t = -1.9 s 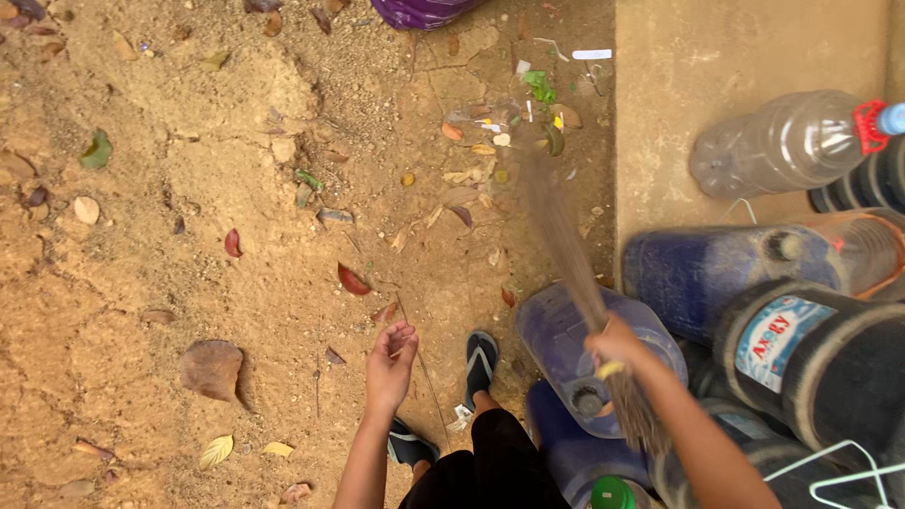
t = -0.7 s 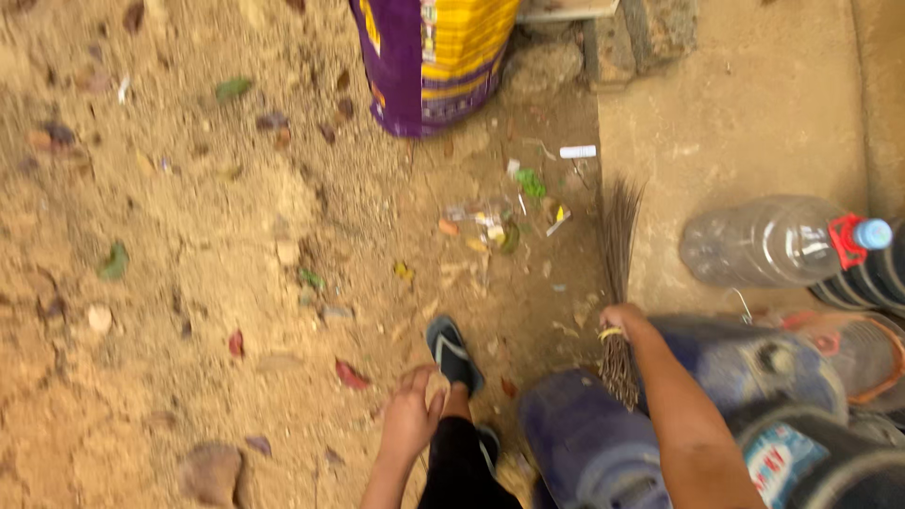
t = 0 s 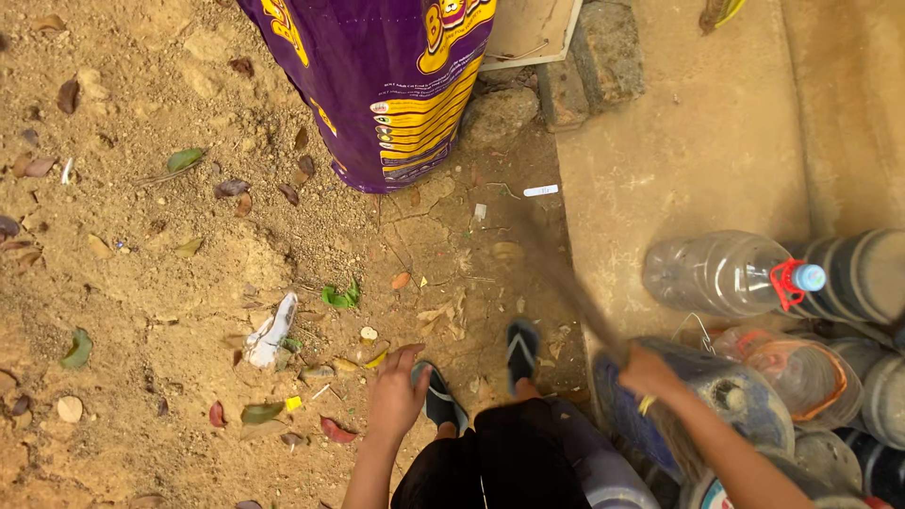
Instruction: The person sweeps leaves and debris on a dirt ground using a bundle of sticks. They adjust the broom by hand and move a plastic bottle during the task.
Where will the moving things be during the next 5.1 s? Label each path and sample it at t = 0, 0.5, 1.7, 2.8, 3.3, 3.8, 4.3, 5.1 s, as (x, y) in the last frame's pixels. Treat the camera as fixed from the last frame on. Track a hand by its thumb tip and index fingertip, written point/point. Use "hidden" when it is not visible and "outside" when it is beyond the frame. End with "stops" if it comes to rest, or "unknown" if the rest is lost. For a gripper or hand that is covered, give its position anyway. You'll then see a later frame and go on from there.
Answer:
stick broom with yellow band: (601, 328) (555, 324) (617, 283) (408, 414) (433, 328) (395, 374) (518, 320) (460, 376)
left hand: (427, 368)/(420, 345) (483, 351)/(470, 332) (493, 377)/(474, 362) (378, 497)/(358, 488) outside outside outside/(347, 505) outside
right hand: (622, 376)/(624, 348) (591, 353)/(582, 331) (619, 296)/(614, 269) (486, 423)/(465, 399) (459, 351)/(454, 324) (429, 388)/(413, 361) (542, 364)/(534, 332) (493, 404)/(486, 379)

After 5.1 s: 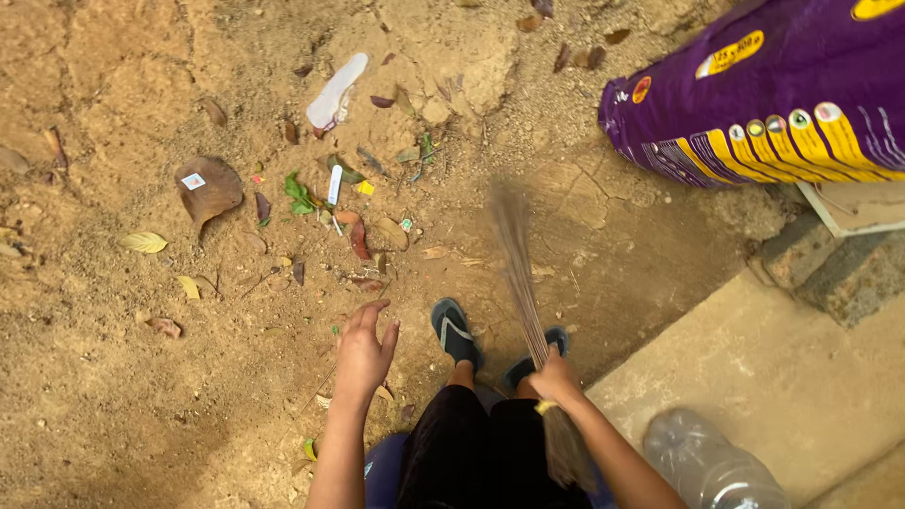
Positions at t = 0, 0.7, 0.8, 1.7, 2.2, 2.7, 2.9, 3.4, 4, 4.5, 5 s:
stick broom with yellow band: (530, 325) (517, 243) (476, 248) (595, 144) (621, 124) (582, 36) (518, 43) (519, 80) (610, 110) (571, 130) (532, 100)
left hand: (397, 323)/(385, 302) (371, 322)/(356, 302) (391, 308)/(377, 288) (572, 98)/(559, 77) (516, 69)/(500, 53) outside outside (509, 27)/(496, 9) (544, 44)/(532, 27) (555, 44)/(542, 22) (542, 50)/(528, 29)
right hand: (532, 371)/(543, 350) (509, 276)/(512, 256) (489, 280)/(486, 260) (663, 205)/(651, 176) (643, 162)/(640, 139) (596, 76)/(598, 65) (601, 112)/(588, 83) (589, 148)/(580, 121) (648, 179)/(656, 150) (628, 193)/(624, 157) (568, 148)/(563, 129)

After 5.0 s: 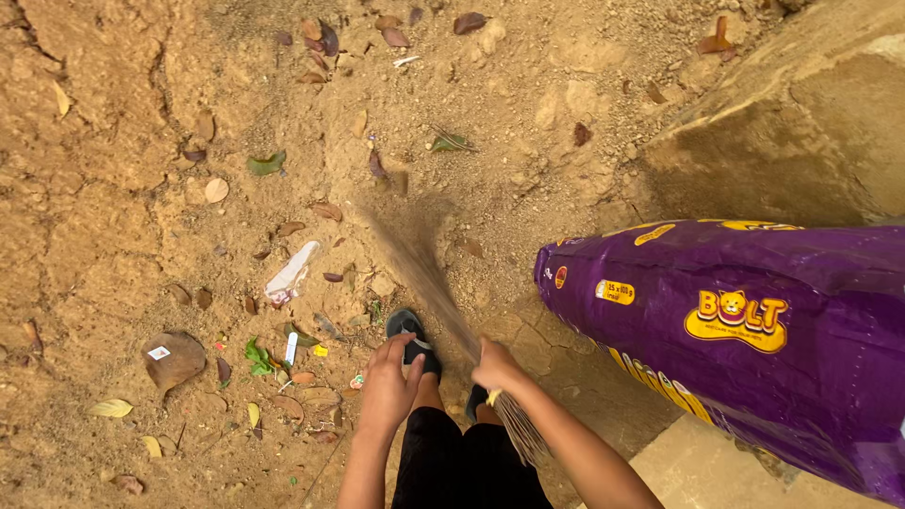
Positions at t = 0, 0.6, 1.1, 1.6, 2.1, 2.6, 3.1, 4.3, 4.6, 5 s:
stick broom with yellow band: (450, 318) (500, 365) (471, 345) (549, 162) (630, 145) (559, 134) (549, 130) (560, 170) (549, 178) (530, 192)
left hand: (421, 357)/(412, 334) (420, 370)/(409, 348) (420, 367)/(408, 343) (443, 350)/(447, 345) (432, 300)/(440, 299) (470, 342)/(458, 320) (474, 330)/(452, 317) (456, 343)/(466, 329) (446, 353)/(461, 342) (447, 371)/(467, 358)
right hand: (480, 371)/(480, 341) (564, 429)/(556, 394) (517, 405)/(518, 361) (504, 268)/(521, 242) (504, 238)/(522, 204) (456, 291)/(464, 261) (452, 285)/(456, 271) (494, 295)/(495, 279) (494, 306)/(493, 288) (493, 331)/(485, 315)

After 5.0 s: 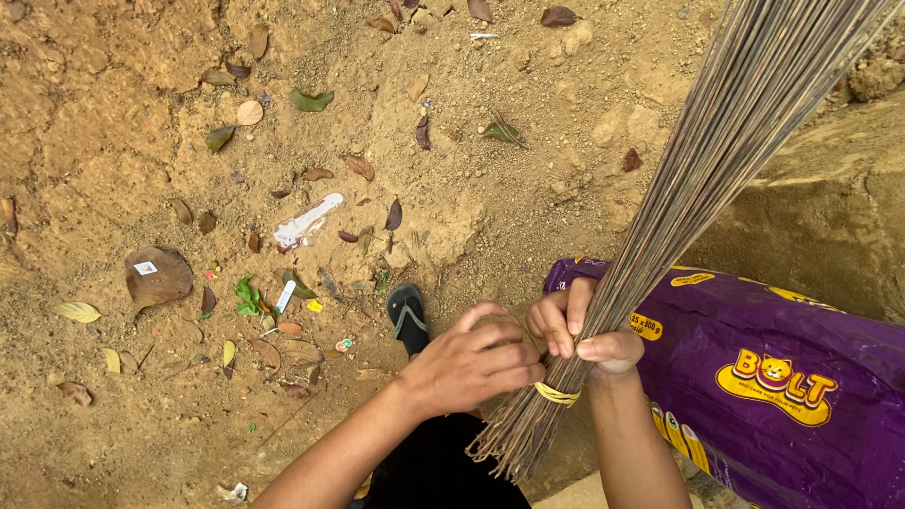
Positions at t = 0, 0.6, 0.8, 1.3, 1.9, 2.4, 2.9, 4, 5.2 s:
stick broom with yellow band: (665, 219) (679, 190) (660, 162) (558, 186) (525, 212) (525, 208) (533, 212) (464, 187) (447, 96)
left hand: (515, 374)/(543, 368) (541, 388)/(506, 308) (544, 361)/(505, 288) (523, 326)/(522, 287) (517, 344)/(525, 301) (519, 342)/(522, 302) (521, 343)/(523, 287) (520, 306)/(509, 283) (522, 224)/(513, 231)
right hand: (588, 349)/(580, 331) (567, 316)/(570, 302) (527, 281)/(532, 272) (537, 265)/(523, 265) (550, 266)/(551, 260) (524, 301)/(529, 296) (532, 282)/(539, 286) (494, 349)/(487, 323) (489, 287)/(499, 259)

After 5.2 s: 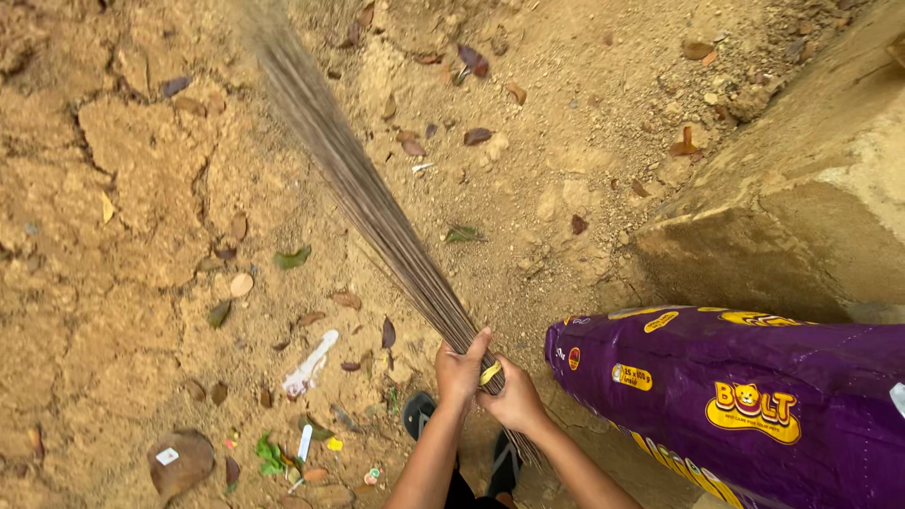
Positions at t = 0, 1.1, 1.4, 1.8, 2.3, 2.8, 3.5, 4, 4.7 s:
stick broom with yellow band: (396, 247) (487, 255) (608, 192) (620, 149) (478, 228) (693, 196) (606, 202) (646, 182) (529, 137)
left hand: (485, 331)/(482, 337) (382, 332)/(371, 314) (399, 308)/(385, 288) (448, 303)/(431, 284) (518, 233)/(499, 215) (586, 198)/(574, 184) (580, 185)/(569, 170) (540, 215)/(528, 199) (490, 261)/(470, 249)
right hand: (477, 392)/(479, 363) (505, 373)/(520, 342) (605, 281)/(628, 263) (610, 206)/(615, 206) (558, 289)/(546, 271) (672, 223)/(674, 235) (620, 259)/(617, 244) (647, 232)/(649, 227) (539, 182)/(544, 178)

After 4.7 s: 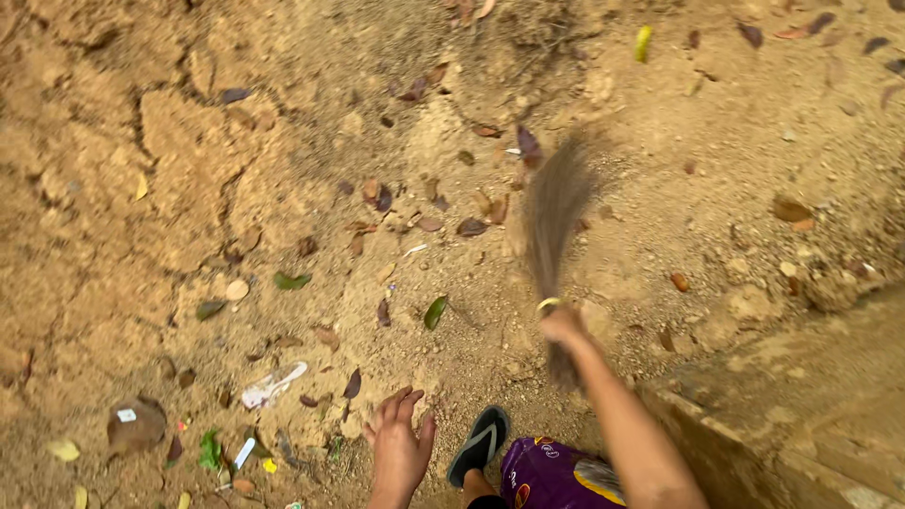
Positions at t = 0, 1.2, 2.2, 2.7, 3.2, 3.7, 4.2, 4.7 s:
stick broom with yellow band: (549, 266) (423, 432) outside (287, 497) outside outside outside outside
left hand: (430, 418)/(418, 391) outside outside outside outside outside outside outside
right hand: (540, 319)/(549, 314) outside/(447, 494) outside outside outside outside outside outside

